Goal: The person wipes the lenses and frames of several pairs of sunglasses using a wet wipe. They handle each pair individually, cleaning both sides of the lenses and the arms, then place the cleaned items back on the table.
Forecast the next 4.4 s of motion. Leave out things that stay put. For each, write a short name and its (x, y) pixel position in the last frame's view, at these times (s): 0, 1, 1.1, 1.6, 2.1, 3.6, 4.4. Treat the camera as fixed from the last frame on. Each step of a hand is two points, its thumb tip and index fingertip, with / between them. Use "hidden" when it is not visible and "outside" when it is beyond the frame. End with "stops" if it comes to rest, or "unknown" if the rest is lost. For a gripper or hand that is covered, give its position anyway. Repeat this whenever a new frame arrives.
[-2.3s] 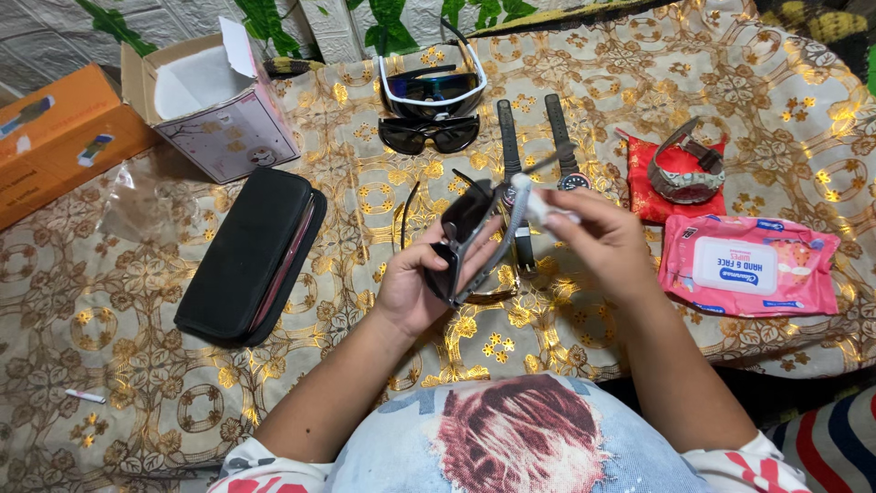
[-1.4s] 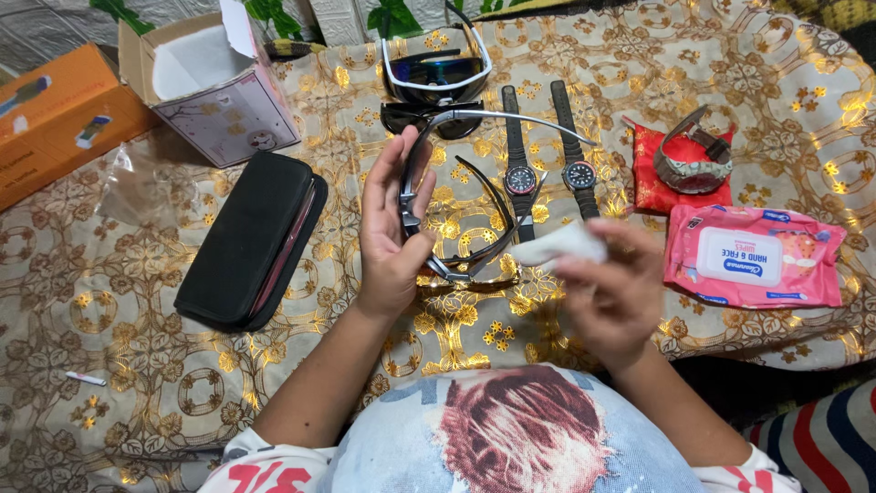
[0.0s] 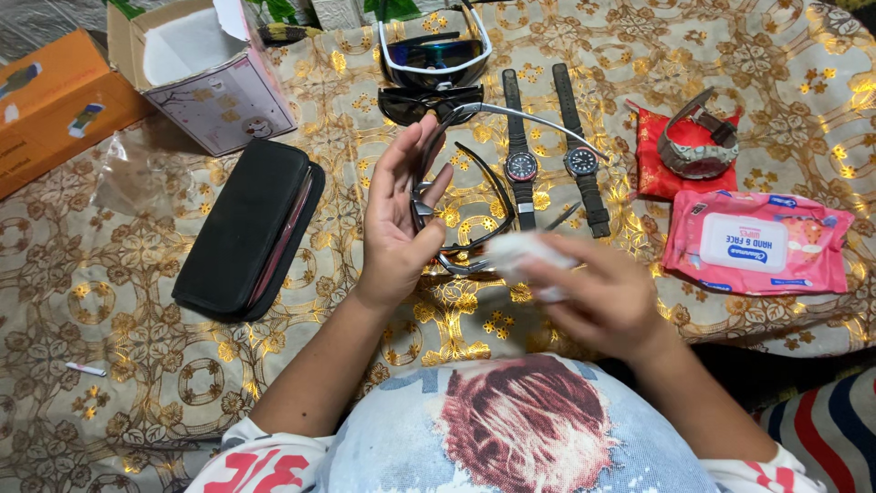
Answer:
grey-framed sport sunglasses: (427, 178) (383, 145) (445, 120) (455, 188) (471, 195) (450, 207) (436, 195)
white wet wipe: (527, 256) (605, 206) (600, 210) (590, 223) (587, 218) (524, 233) (554, 212)
left hand: (436, 223)/(415, 134) (426, 203)/(381, 130) (445, 184)/(451, 155) (456, 213)/(502, 196) (455, 174)/(472, 141) (393, 175)/(391, 165) (387, 123)/(397, 98)
right hand: (540, 295)/(533, 260) (616, 226)/(611, 196) (610, 232)/(605, 203) (604, 244)/(594, 213) (590, 236)/(589, 211) (534, 239)/(527, 228) (564, 216)/(560, 204)

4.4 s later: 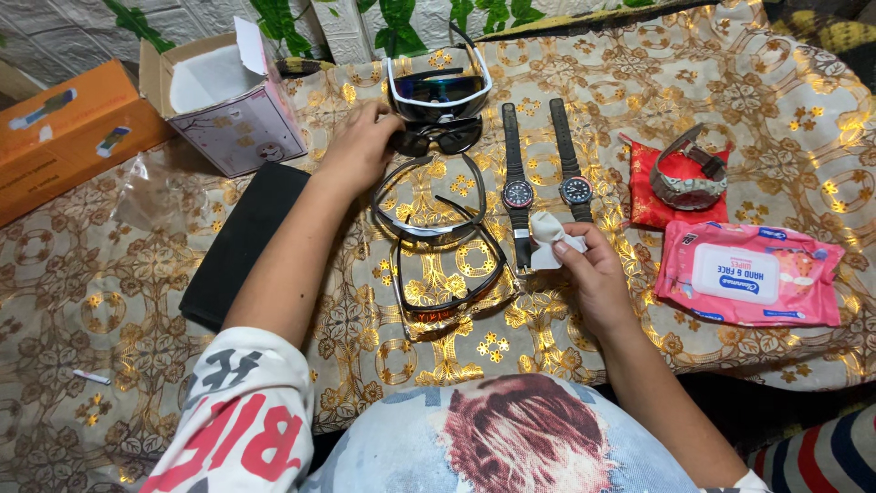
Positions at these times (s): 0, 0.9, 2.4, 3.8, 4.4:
black sunglasses: (435, 137) (461, 181) (481, 240) (483, 254) (482, 248)
white wet wipe: (550, 240) (597, 231) (489, 226) (534, 215) (550, 224)
left hand: (390, 151)/(400, 128) (450, 223)/(454, 215) (478, 289)/(487, 255) (456, 305)/(477, 265) (451, 309)/(470, 273)
right hand: (559, 244)/(556, 232) (600, 231)/(603, 215) (510, 270)/(492, 235) (557, 240)/(533, 206) (571, 232)/(549, 183)

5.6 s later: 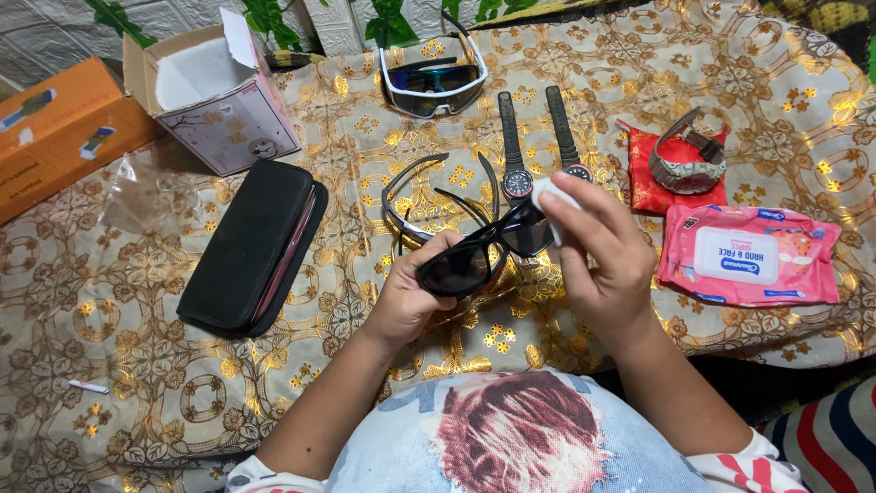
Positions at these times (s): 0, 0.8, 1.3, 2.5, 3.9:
black sunglasses: (490, 248) (491, 249) (495, 253) (511, 255) (499, 252)
white wet wipe: (550, 200) (548, 215) (560, 209) (619, 222) (558, 212)
left hand: (453, 307)/(472, 269) (472, 290)/(476, 279) (471, 294)/(478, 283) (480, 305)/(488, 290) (484, 303)/(493, 294)
right hand: (572, 233)/(547, 194) (561, 230)/(541, 211) (577, 219)/(557, 200) (647, 214)/(630, 184) (543, 231)/(532, 205)

